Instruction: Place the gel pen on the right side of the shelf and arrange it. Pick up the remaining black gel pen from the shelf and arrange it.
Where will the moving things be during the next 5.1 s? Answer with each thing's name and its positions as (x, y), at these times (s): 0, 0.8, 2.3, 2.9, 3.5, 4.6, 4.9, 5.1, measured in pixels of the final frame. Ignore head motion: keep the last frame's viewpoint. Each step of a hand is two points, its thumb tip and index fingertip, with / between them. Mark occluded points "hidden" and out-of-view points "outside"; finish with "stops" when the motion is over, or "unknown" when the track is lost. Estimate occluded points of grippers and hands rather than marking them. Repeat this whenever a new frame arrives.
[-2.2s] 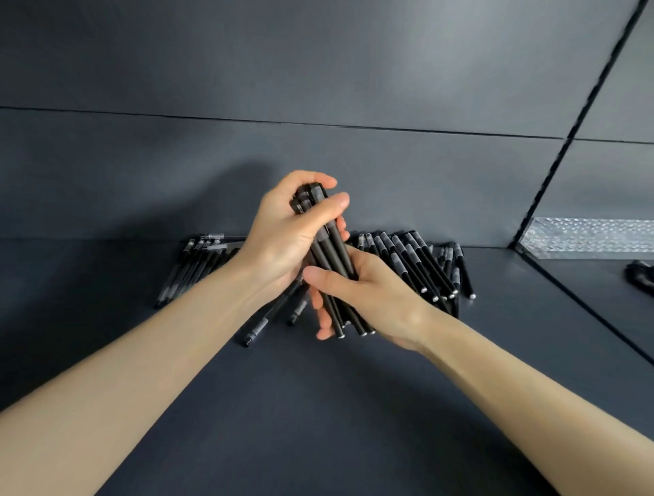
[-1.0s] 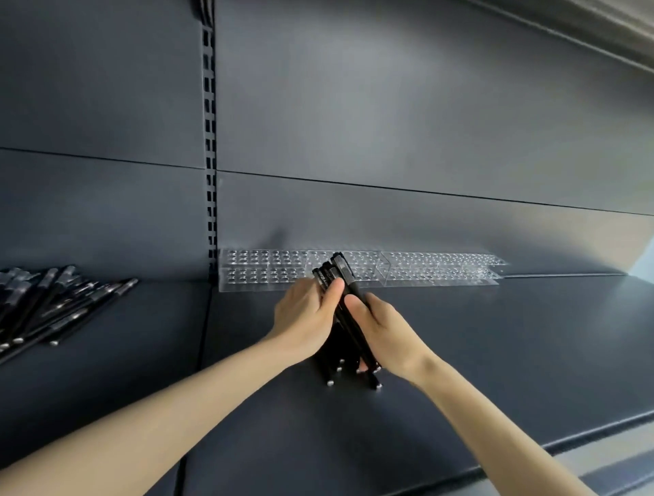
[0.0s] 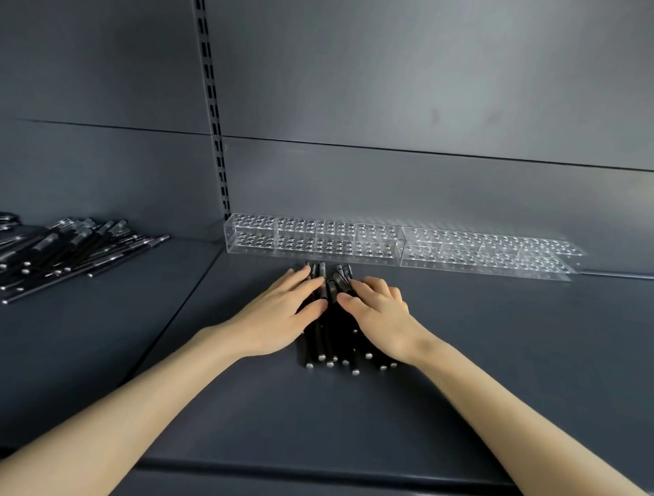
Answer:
left hand: (325, 298)/(324, 269) (314, 290)/(316, 287) outside outside outside outside outside outside
right hand: (341, 288)/(345, 273) (353, 292)/(357, 290) outside outside outside outside outside outside

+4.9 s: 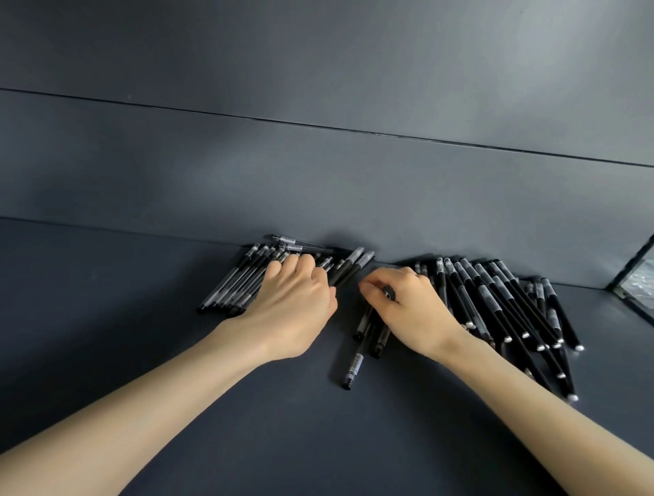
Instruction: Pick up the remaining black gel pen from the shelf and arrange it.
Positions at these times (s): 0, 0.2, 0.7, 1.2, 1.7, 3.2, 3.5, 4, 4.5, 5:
bundle of black gel pens: (342, 272) (360, 258) (391, 257) (401, 260) (399, 264) (417, 273) (430, 268) (539, 282) (564, 305) (555, 304)
left hand: (336, 291)/(316, 291) (347, 282)/(329, 304) (322, 298)/(312, 264) (321, 257)/(315, 241) (323, 254)/(315, 250) (346, 329)/(351, 290) (356, 335)/(362, 295) (471, 321)/(450, 273) (454, 329)/(440, 291) (422, 311)/(425, 296)
right hand: (363, 282)/(360, 292) (361, 247)/(347, 264) (382, 227)/(374, 239) (387, 227)/(374, 240) (383, 231)/(370, 247) (402, 232)/(383, 246) (415, 228)/(396, 243) (521, 236)/(499, 253) (537, 260)/(520, 282) (519, 266)/(507, 285)

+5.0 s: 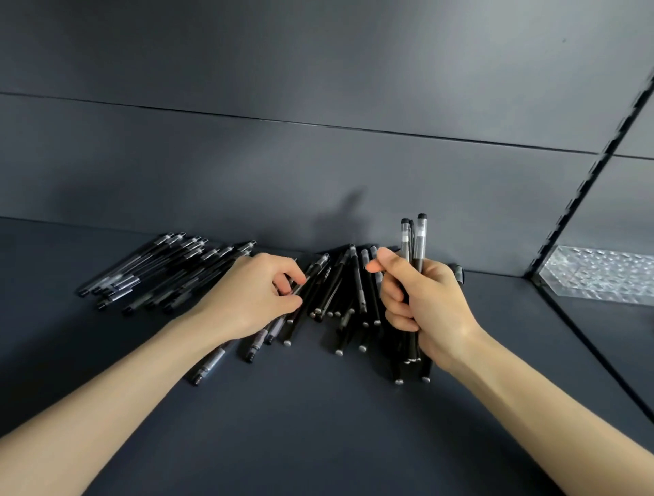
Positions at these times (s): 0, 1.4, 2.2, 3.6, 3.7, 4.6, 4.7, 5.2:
bundle of black gel pens: (412, 286) (406, 290) (434, 266) (442, 268) (443, 269) (344, 315) (365, 303) (437, 274)
left hand: (302, 296)/(309, 281) (311, 286)/(295, 281) (356, 270)/(363, 295) (394, 300)/(356, 333) (403, 311)/(359, 343) (368, 243)/(375, 237) (339, 218)/(354, 226) (371, 306)/(367, 277)
right hand: (381, 249)/(369, 268) (379, 250)/(363, 272) (420, 223)/(405, 247) (409, 213)/(422, 246) (410, 214)/(416, 240) (300, 310)/(317, 338) (320, 289)/(337, 311) (396, 253)/(408, 274)

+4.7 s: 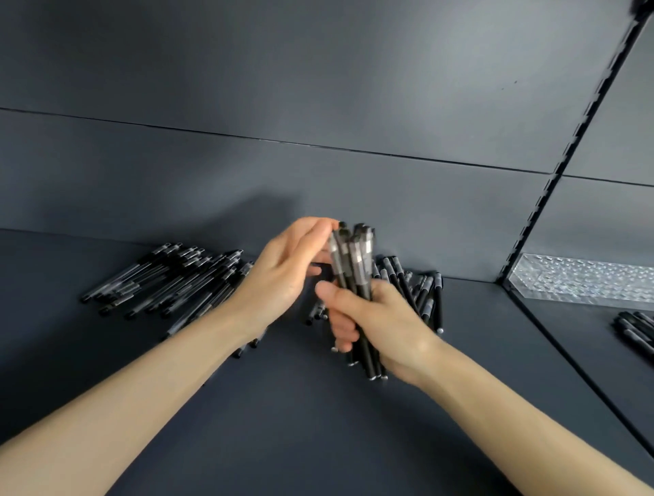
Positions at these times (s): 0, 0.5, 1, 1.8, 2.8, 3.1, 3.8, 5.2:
bundle of black gel pens: (357, 299) (418, 275) (413, 279) (409, 281) (407, 281) (413, 276) (417, 265) (423, 266)
left hand: (334, 225)/(346, 232) (361, 306)/(357, 281) (354, 304)/(338, 283) (337, 295)/(322, 276) (303, 256)/(289, 272) (355, 257)/(356, 269) (370, 270)/(365, 264) (369, 286)/(361, 297)
right hand: (317, 288)/(332, 307) (383, 257)/(393, 276) (378, 260)/(387, 277) (373, 264)/(382, 282) (371, 264)/(379, 281) (376, 249)/(369, 263) (386, 238)/(384, 257) (391, 241)/(401, 262)

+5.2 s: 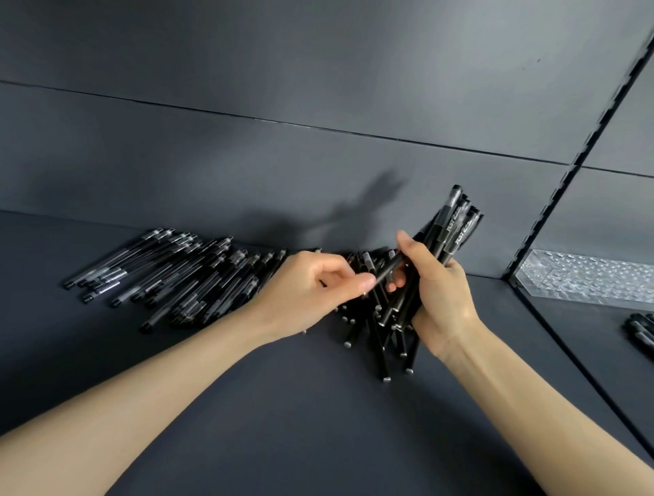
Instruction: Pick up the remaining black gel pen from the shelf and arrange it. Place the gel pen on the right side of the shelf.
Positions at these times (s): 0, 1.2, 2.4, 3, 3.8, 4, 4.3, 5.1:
bundle of black gel pens: (427, 261) (425, 265) (350, 298) (390, 316) outside outside outside outside
left hand: (368, 281)/(360, 292) (372, 288)/(369, 302) (387, 254)/(384, 189) (426, 263)/(426, 238) outside outside outside outside
right hand: (394, 233)/(403, 256) (392, 240)/(406, 258) (304, 323)/(313, 318) (342, 335)/(352, 320) outside outside outside outside

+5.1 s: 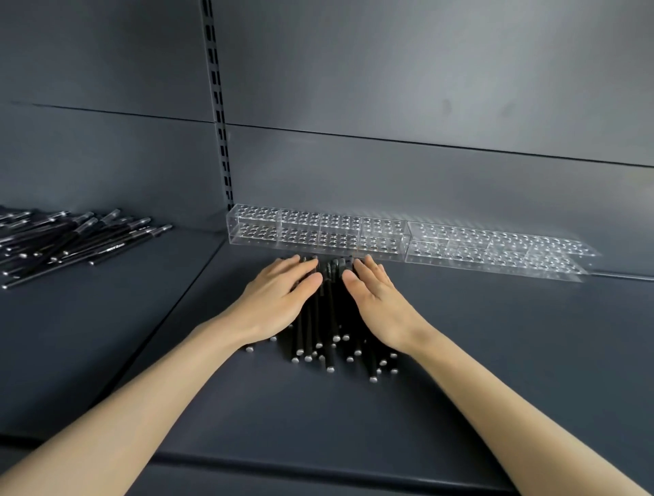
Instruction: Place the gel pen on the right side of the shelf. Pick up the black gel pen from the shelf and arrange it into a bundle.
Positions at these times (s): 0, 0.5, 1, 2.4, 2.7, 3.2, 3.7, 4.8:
bundle of black gel pens: (333, 315) (320, 315) (299, 312) hidden hidden hidden hidden hidden
small bundle of black gel pens: hidden hidden hidden (87, 229) (81, 230) (41, 209) (35, 185) (62, 197)
left hand: (319, 272)/(318, 251) (312, 280)/(309, 255) (255, 251)/(259, 257) (46, 230)/(61, 204) (35, 220)/(38, 227) (2, 208)/(1, 221) (8, 243)/(15, 235) (18, 228)/(29, 222)
right hand: (343, 268)/(354, 251) (332, 275)/(337, 256) (315, 248)/(302, 251) (63, 231)/(98, 219) (77, 230)/(82, 233) (24, 174)/(48, 195) (28, 160)/(27, 173) (59, 172)/(50, 186)

